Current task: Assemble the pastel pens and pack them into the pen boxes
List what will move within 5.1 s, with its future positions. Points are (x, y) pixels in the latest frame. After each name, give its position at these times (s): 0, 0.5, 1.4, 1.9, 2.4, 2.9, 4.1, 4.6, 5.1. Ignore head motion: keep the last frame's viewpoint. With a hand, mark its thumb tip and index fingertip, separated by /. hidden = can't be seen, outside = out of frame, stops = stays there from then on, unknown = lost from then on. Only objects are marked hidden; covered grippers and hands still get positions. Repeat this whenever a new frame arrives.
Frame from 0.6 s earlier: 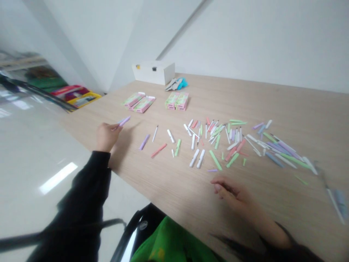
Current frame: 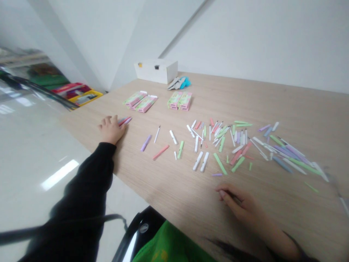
short purple pen barrel: (146, 143) (146, 143) (194, 150) (237, 182) (245, 186) (275, 201) (270, 192) stops
left hand: (127, 123)/(120, 119) (124, 121)/(117, 116) (198, 150)/(194, 152) (242, 185)/(236, 186) (221, 180)/(234, 185) (223, 189)/(224, 196) (210, 182)/(203, 195) (209, 187)/(206, 197) (204, 184)/(205, 192)
right hand: (221, 193)/(216, 194) (222, 193)/(216, 195) (225, 188)/(217, 184) (229, 189)/(222, 187) (241, 186)/(243, 180) (266, 180)/(262, 180) unknown

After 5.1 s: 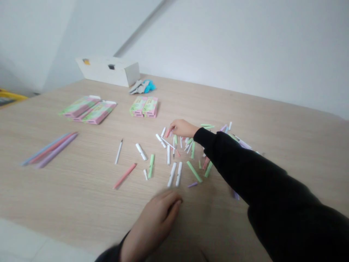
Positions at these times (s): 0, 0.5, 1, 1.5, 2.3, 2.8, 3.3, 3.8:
small white pen insert: hidden hidden (205, 157) hidden hidden (241, 193) (227, 187) (223, 188)
left hand: (180, 201)/(183, 209) (178, 201)/(182, 208) (136, 174)/(138, 171) (163, 143)/(165, 144) (180, 141)/(179, 142) (221, 191)/(220, 192) (212, 176)/(207, 178) (216, 185)/(211, 185)
right hand: (175, 132)/(168, 134) (171, 130)/(168, 134) (207, 155)/(203, 158) (235, 190)/(237, 191) (252, 191)/(253, 193) (244, 192)/(249, 194) (232, 192)/(233, 192) (230, 192)/(228, 194)

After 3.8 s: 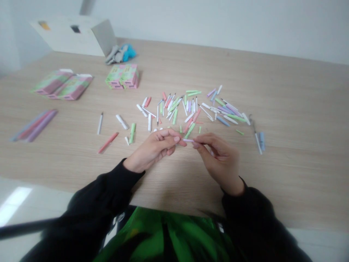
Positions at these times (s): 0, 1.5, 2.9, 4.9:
short purple pen barrel: (208, 144) (208, 144) (216, 145) (160, 128)
small white pen insert: (189, 140) (189, 150) (241, 144) hidden
left hand: (182, 138)/(180, 141) (192, 154)/(181, 154) (211, 147)/(206, 148) (164, 130)/(169, 134)
right hand: (195, 144)/(192, 144) (192, 146)/(190, 150) (246, 143)/(243, 147) unknown

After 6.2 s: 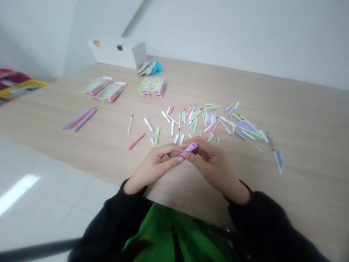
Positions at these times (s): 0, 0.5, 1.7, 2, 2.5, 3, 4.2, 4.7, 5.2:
purple pen: (85, 120) (85, 120) (196, 148) (202, 146) (201, 144) (210, 142) hidden (229, 165) (241, 165)
short purple pen barrel: (189, 150) (161, 145) (208, 142) (213, 140) (208, 148) (214, 149) hidden (234, 175) (244, 177)
blue pen: (75, 119) (75, 119) (196, 143) (194, 141) (199, 140) (207, 149) hidden (226, 169) (238, 170)
pink pen: (80, 119) (80, 119) (188, 139) (187, 139) (190, 143) (199, 146) hidden (223, 159) (236, 160)
left hand: (186, 157)/(189, 156) (84, 114)/(77, 116) (202, 149)/(200, 156) (200, 148)/(199, 154) (200, 153)/(196, 161) (200, 158)/(202, 160) unknown
right hand: (181, 154)/(180, 150) (157, 144)/(159, 146) (198, 142)/(200, 141) (207, 135)/(205, 144) (195, 142)/(197, 150) (201, 140)/(203, 145) unknown

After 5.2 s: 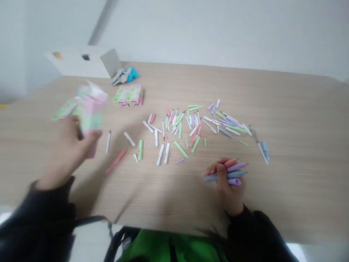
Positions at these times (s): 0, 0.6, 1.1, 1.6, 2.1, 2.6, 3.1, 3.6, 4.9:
purple pen: (229, 170) (236, 169) (261, 157) (242, 154) (220, 144) (209, 141) (199, 138) (198, 148) hidden
short purple pen barrel: (234, 182) (240, 179) (272, 169) (247, 170) (223, 165) (214, 159) (205, 154) (201, 161) (195, 181)
blue pen: (227, 176) (233, 176) (258, 165) (239, 164) (218, 157) (208, 154) (199, 151) (192, 159) hidden
pink pen: (223, 167) (228, 168) (253, 154) (231, 151) (207, 147) (196, 148) (186, 150) (179, 157) hidden
pink and green pen box: hidden (170, 172) (184, 183) (182, 185) (180, 183) (173, 182) (176, 179) (175, 181) (164, 190)
right hand: (217, 163)/(220, 167) (228, 159)/(228, 163) (264, 136)/(260, 152) (227, 140)/(223, 147) (199, 143)/(198, 136) unknown

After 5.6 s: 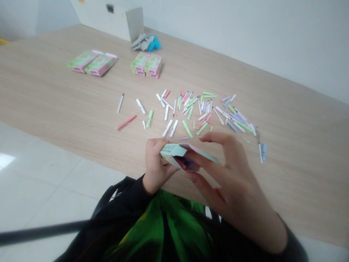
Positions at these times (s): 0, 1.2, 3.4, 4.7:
pink and green pen box: (178, 155) (182, 159) (91, 86) (98, 93)
green pen barrel: (187, 129) (187, 129) (187, 129) (192, 114)
right hand: (195, 170)/(187, 154) (209, 182)/(201, 173) (209, 173)/(202, 170) (190, 124)/(187, 127)

